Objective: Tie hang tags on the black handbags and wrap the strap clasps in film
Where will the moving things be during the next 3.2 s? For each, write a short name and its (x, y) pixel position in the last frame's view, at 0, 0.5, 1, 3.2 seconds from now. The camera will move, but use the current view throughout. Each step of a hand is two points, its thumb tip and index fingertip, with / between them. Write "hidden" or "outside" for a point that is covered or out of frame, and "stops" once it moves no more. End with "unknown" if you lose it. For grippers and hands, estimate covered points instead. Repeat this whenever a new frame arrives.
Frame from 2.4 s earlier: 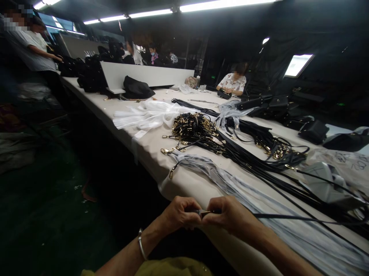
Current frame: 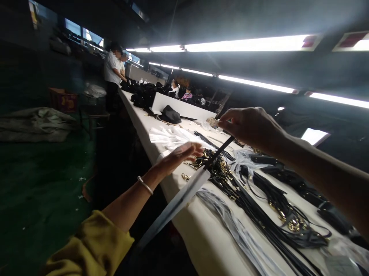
black strap with gold clasps: (174, 205) (201, 191) (207, 164) (275, 261)
translucent film sleeve: (172, 209) (199, 194) (206, 169) (275, 261)
left hand: (200, 150)/(205, 154) (228, 154)/(232, 165) (260, 110)/(255, 116) (230, 217)/(232, 204)
right hand: (219, 123)/(219, 125) (242, 114)/(241, 113) (306, 60)/(303, 67) outside

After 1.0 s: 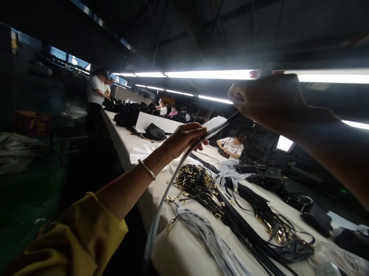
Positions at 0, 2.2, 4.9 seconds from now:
black strap with gold clasps: (170, 184) outside hidden
translucent film sleeve: (167, 190) outside hidden
left hand: (209, 130)/(206, 136) (215, 241)/(216, 223) (89, 178)/(87, 183)
right hand: (231, 94)/(234, 98) outside (225, 243)/(226, 244)

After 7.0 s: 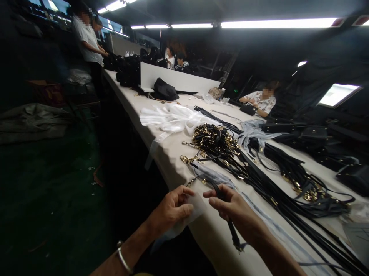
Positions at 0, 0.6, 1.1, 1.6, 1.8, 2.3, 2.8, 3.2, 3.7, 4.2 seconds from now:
black strap with gold clasps: (232, 230) (272, 257) (238, 241) (201, 215) (198, 215) (208, 220) (275, 246) (216, 233) outside (298, 272)
translucent film sleeve: (180, 222) (181, 216) (167, 214) (167, 216) (171, 224) (182, 221) (193, 229) (194, 222) (198, 236) (206, 239)
left hand: (195, 207)/(195, 198) (194, 205)/(186, 212) (172, 202)/(177, 218) (172, 203)/(178, 221) (181, 214)/(183, 222) (184, 219)/(186, 218) (194, 232)/(198, 228) (193, 223)/(195, 219) (201, 240)/(205, 233) (208, 247)/(213, 238)
right hand: (208, 197)/(209, 196) (207, 195)/(208, 204) (219, 206)/(209, 224) (204, 212)/(202, 236) (198, 214)/(204, 234) (213, 222)/(213, 233) (208, 230)/(202, 228) (228, 243)/(221, 247) (215, 243)/(215, 247) (218, 235)/(220, 242)

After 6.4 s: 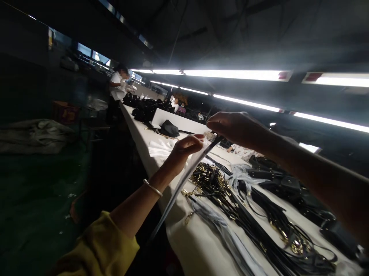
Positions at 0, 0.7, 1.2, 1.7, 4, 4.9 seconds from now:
black strap with gold clasps: (180, 186) (264, 260) outside (240, 242) hidden hidden
translucent film sleeve: (178, 190) (264, 262) outside (240, 242) hidden hidden
black strap with gold clasps: hidden hidden hidden hidden (254, 235) (263, 260)
translucent film sleeve: hidden hidden hidden hidden (72, 211) (203, 245)

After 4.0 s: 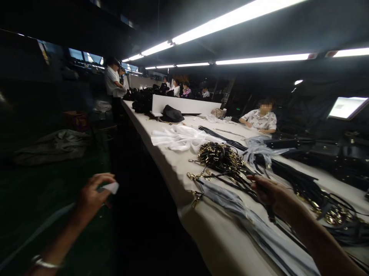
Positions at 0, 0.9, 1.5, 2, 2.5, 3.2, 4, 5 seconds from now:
black strap with gold clasps: (272, 217) (285, 249) (233, 214) (218, 216) (212, 233) (267, 237) (226, 250) outside
translucent film sleeve: (55, 217) (209, 232) (181, 235) (181, 239) (186, 236) (203, 242) (201, 242) outside
left hand: (129, 184)/(128, 184) (217, 223)/(209, 226) (189, 215)/(194, 232) (187, 216)/(198, 247) (190, 220)/(198, 249) (202, 241)/(201, 244) (206, 250)/(205, 244) outside
right hand: (254, 177)/(249, 178) (219, 216)/(217, 212) (238, 214)/(228, 227) (223, 217)/(217, 236) (213, 233)/(214, 256) (226, 242)/(230, 260) (236, 255)/(236, 263) outside

